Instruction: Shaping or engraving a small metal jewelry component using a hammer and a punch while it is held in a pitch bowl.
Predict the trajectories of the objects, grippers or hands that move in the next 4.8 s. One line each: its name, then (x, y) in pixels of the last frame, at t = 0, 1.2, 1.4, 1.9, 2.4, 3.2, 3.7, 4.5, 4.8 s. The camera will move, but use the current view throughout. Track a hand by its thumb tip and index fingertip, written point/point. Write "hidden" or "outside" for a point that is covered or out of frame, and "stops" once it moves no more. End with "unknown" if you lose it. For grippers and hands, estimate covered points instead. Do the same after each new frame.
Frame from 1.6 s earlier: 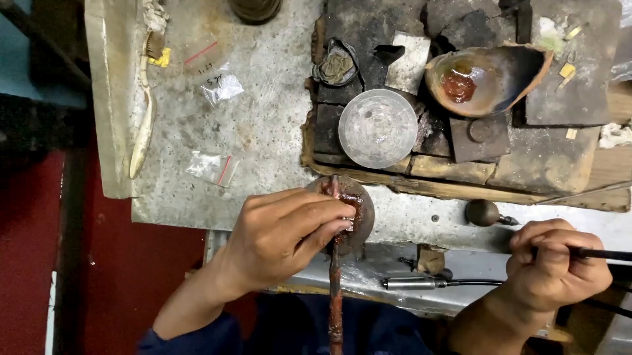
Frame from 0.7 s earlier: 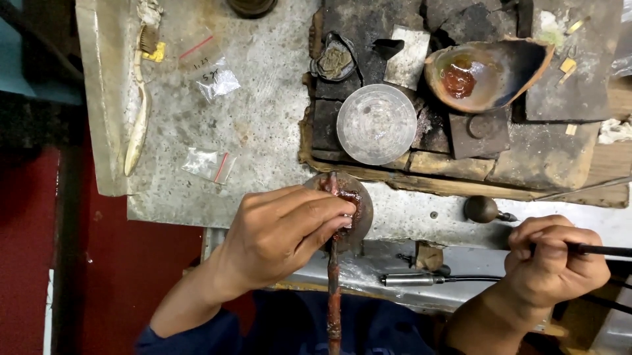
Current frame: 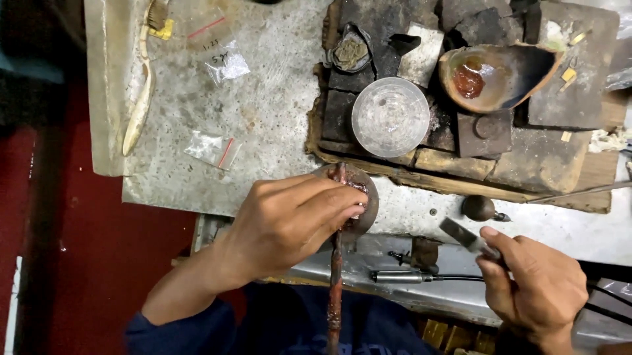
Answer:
small hammer with black handle: (491, 253) (506, 229) (544, 218) (544, 210) (537, 205) stops
thin metal punch: (359, 205) (355, 203) (349, 195) (341, 63) (352, 72) (370, 126) (389, 131) (394, 129) (393, 128)
left hand: (358, 209)/(359, 200) (355, 206)/(359, 198) (350, 201)/(356, 194) (341, 70)/(343, 56) (353, 78)/(357, 69) (369, 123)/(380, 112) (387, 128)/(396, 120) (389, 125)/(399, 117) (390, 124)/(400, 116)
right hand: (490, 257)/(491, 227) (502, 236)/(520, 216) (535, 232)/(560, 213) (533, 221)/(556, 207) (528, 216)/(548, 205) stops

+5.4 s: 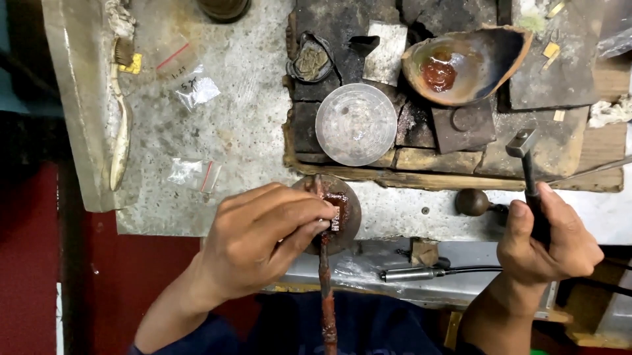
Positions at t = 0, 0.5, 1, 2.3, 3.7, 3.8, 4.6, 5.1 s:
small hammer with black handle: (531, 191) (534, 192) (534, 193) (533, 192) (415, 260) (409, 253) (559, 199) (542, 192)
thin metal punch: (325, 220) (329, 221) (330, 219) (331, 218) (330, 227) (328, 226) (309, 213) (334, 136)
left hand: (323, 221)/(330, 209) (328, 225)/(332, 213) (328, 222)/(332, 213) (332, 223)/(334, 214) (328, 228)/(330, 220) (324, 223)/(329, 216) (309, 215)/(316, 207) (336, 140)/(340, 128)
right hand: (521, 203)/(544, 188) (524, 203)/(547, 187) (524, 205)/(547, 187) (522, 205)/(547, 187) (442, 259)/(433, 251) (440, 261)/(425, 244) (547, 215)/(576, 204) (533, 206)/(558, 195)

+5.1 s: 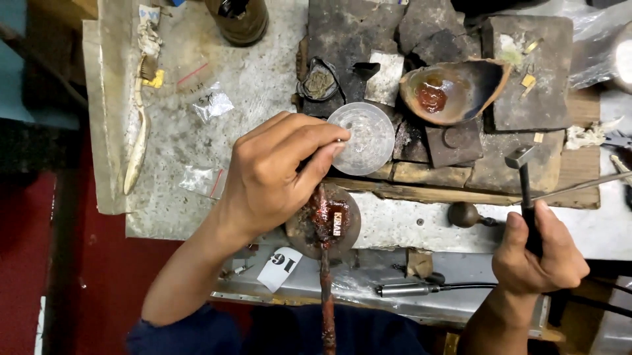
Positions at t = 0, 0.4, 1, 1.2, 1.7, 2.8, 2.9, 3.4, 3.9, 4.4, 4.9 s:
small hammer with black handle: (526, 202) (525, 202) (525, 202) (525, 202) (525, 202) (525, 202) (525, 202) (526, 202) (518, 206) (431, 254) (414, 254)
thin metal punch: (340, 140) (342, 142) (344, 143) (345, 143) (345, 143) (336, 222) (336, 222) (337, 221) (337, 220) (335, 223) (333, 225)
left hand: (341, 143)/(344, 133) (342, 144)/(345, 137) (343, 144)/(346, 137) (343, 143)/(346, 138) (343, 143)/(346, 138) (335, 224)/(338, 212) (334, 222)/(337, 213) (334, 223)/(337, 214) (335, 221)/(337, 216) (333, 223)/(335, 219) (329, 223)/(332, 218)
right hand: (519, 215)/(541, 205) (518, 214)/(540, 204) (517, 213)/(541, 203) (517, 212)/(541, 202) (517, 212)/(540, 202) (514, 211)/(539, 203) (515, 212)/(539, 202) (514, 213)/(539, 203) (508, 219)/(533, 207) (443, 254)/(444, 246) (432, 251)/(426, 245)

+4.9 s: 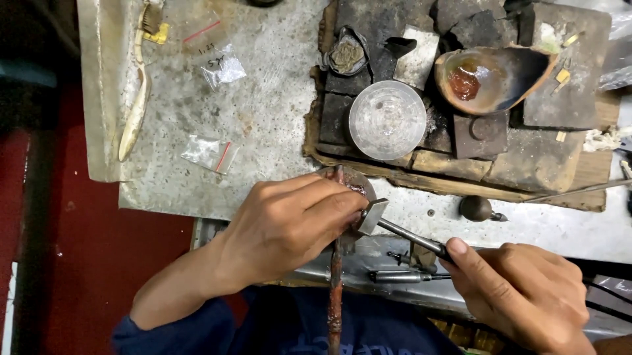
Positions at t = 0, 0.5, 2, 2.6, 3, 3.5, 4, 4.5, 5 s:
small hammer with black handle: (436, 248) (437, 247) (444, 249) (534, 204) (520, 200) stops
thin metal punch: (359, 212) (360, 211) (360, 210) (334, 132) (350, 39) (391, 131) (396, 131) stops
left hand: (355, 210)/(359, 204) (359, 210)/(359, 205) (359, 212)/(362, 206) (336, 136)/(340, 127) (348, 45)/(348, 34) (389, 137)/(400, 124) (394, 132)/(401, 122) stops
right hand: (454, 245)/(453, 238) (455, 248)/(453, 236) (460, 247)/(462, 241) (527, 214)/(547, 205) (515, 209)/(534, 201) stops

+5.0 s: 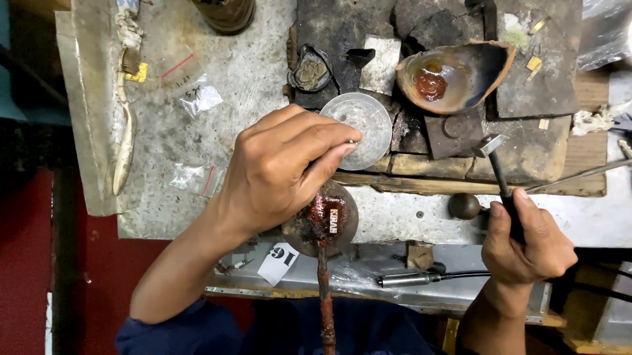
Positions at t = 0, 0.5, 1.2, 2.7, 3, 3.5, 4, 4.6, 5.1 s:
thin metal punch: (352, 142) (351, 142) (343, 159) (327, 215) stops
left hand: (350, 142)/(355, 135) (349, 141)/(354, 133) (343, 158)/(351, 153) (323, 219)/(330, 212) (323, 222)/(330, 214) (322, 219)/(328, 212) (322, 220)/(331, 213) stops

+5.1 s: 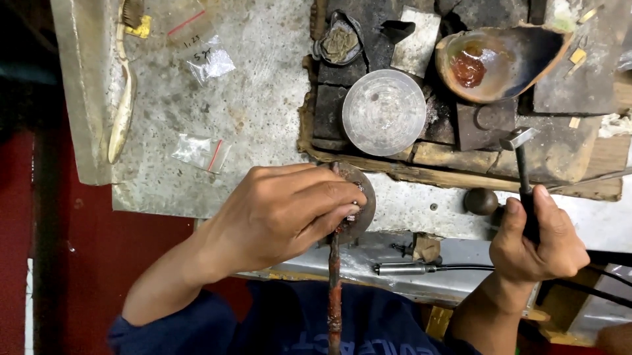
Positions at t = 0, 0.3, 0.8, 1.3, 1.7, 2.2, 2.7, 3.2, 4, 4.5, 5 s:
small hammer with black handle: (525, 188) (525, 188) (526, 188) (524, 193) (477, 243) (504, 217) (516, 196) (514, 196) (512, 196) stops
right hand: (519, 199)/(541, 191) (519, 200)/(541, 191) (518, 200)/(540, 191) (514, 204)/(539, 193) (477, 243)/(497, 233) (499, 226)/(519, 210) (508, 208)/(529, 193) (507, 209)/(527, 193) stops

